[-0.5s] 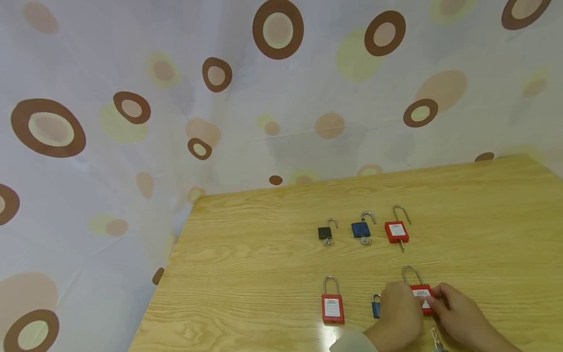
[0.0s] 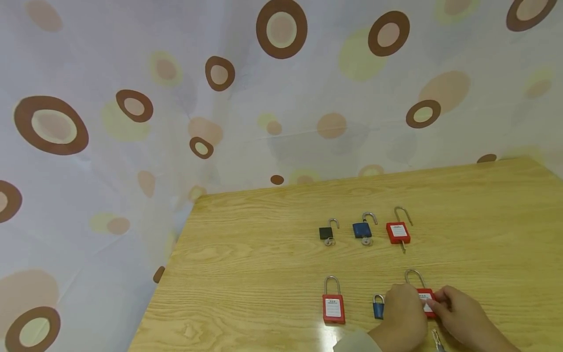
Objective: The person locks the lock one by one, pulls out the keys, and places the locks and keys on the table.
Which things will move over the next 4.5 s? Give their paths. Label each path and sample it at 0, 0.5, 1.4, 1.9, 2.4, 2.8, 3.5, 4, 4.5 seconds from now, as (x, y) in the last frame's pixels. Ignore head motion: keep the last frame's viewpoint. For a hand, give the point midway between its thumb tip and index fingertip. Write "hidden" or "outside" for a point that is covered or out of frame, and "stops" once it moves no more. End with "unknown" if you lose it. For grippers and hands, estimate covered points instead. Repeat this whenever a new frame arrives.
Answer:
red padlock with white label: (398, 233) (398, 233) (398, 233) (397, 231) (392, 227) (389, 236) (377, 273) (373, 297) (381, 309)
large silver key: (404, 247) (404, 247) (403, 249) (400, 251) (398, 253) (395, 255) (385, 298) (379, 320) (384, 333)
right hand: (431, 294) (437, 257) (412, 224) (407, 236) (402, 227) (399, 229) (386, 262) (382, 284) (387, 262)

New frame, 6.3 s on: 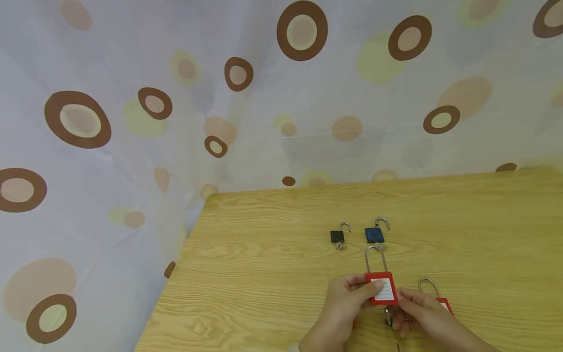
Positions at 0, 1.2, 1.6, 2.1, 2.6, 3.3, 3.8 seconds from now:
red padlock with white label: (382, 288) (379, 285) (381, 286) (382, 282) (333, 236) (337, 252) (341, 257)
large silver key: hidden (386, 310) (387, 311) (388, 309) (390, 317) (419, 261) (419, 265)
left hand: (383, 275) (380, 269) (382, 270) (383, 265) (336, 227) (340, 240) (345, 245)

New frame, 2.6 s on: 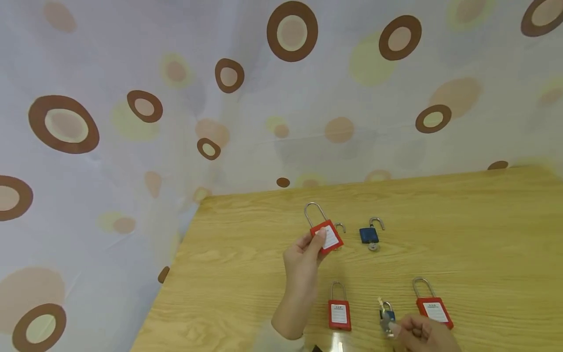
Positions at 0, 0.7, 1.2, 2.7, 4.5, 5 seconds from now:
red padlock with white label: (326, 238) (331, 254) (335, 259) (414, 230) hidden (410, 234)
large silver key: (385, 318) (413, 261) (413, 264) (412, 260) stops
left hand: (329, 229) (334, 242) (339, 246) unknown
right hand: (393, 321) (420, 260) (423, 268) (421, 224) (391, 215) (380, 235)

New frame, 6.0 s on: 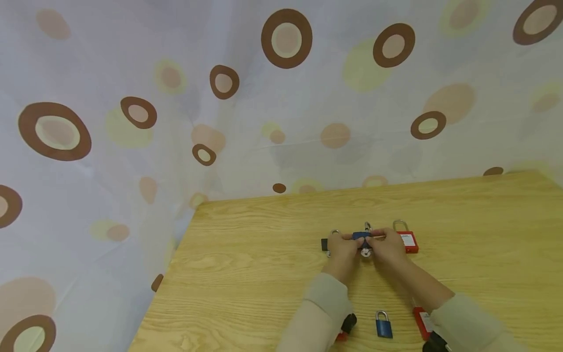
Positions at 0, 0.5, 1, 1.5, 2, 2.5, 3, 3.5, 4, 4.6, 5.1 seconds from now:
large blue padlock: (362, 239) (364, 253) (366, 298) (377, 320) (379, 320) (377, 321) (378, 322) (369, 302) (363, 285) (343, 267) (322, 272)
silver keys on a ring: (366, 252) (369, 270) (371, 319) (380, 344) (382, 344) (378, 345) (378, 345) (373, 325) (368, 307) (360, 323) (372, 268)
left hand: (364, 236) (369, 247) (372, 287) (381, 308) (383, 307) (383, 307) (384, 309) (373, 289) (366, 275) (346, 258) (326, 263)
right hand: (372, 235) (374, 245) (379, 284) (381, 282) (377, 280) (380, 286) (381, 292) (381, 288) (371, 302) (367, 319) (376, 270)

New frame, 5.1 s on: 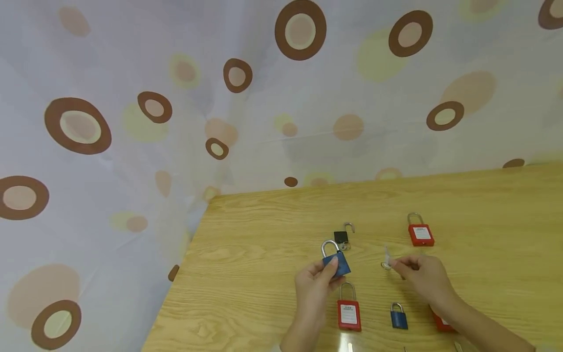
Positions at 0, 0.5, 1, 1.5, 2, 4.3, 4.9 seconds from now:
large blue padlock: (337, 264) (342, 269) (346, 271) (358, 276) (373, 258) (378, 238) (378, 237)
left hand: (341, 255) (347, 260) (351, 262) (364, 267) (375, 254) (368, 229) (335, 229)
right hand: (391, 263) (391, 265) (393, 269) (375, 260) (385, 252) (387, 229) (358, 227)

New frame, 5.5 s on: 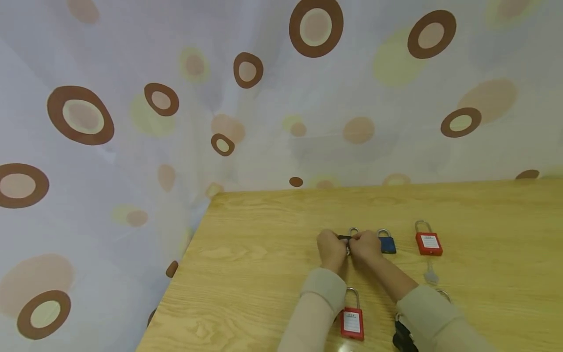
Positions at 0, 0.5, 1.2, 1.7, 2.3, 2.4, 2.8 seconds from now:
small black padlock: (345, 239) (348, 232) (367, 263) (374, 307) (387, 319) stops
small silver keys on a ring: (347, 251) (353, 243) (374, 281) (382, 326) (391, 340) stops
left hand: (347, 238) (352, 231) (370, 259) (381, 297) (391, 310) stops
right hand: (355, 239) (359, 229) (375, 257) (385, 295) (388, 285) stops

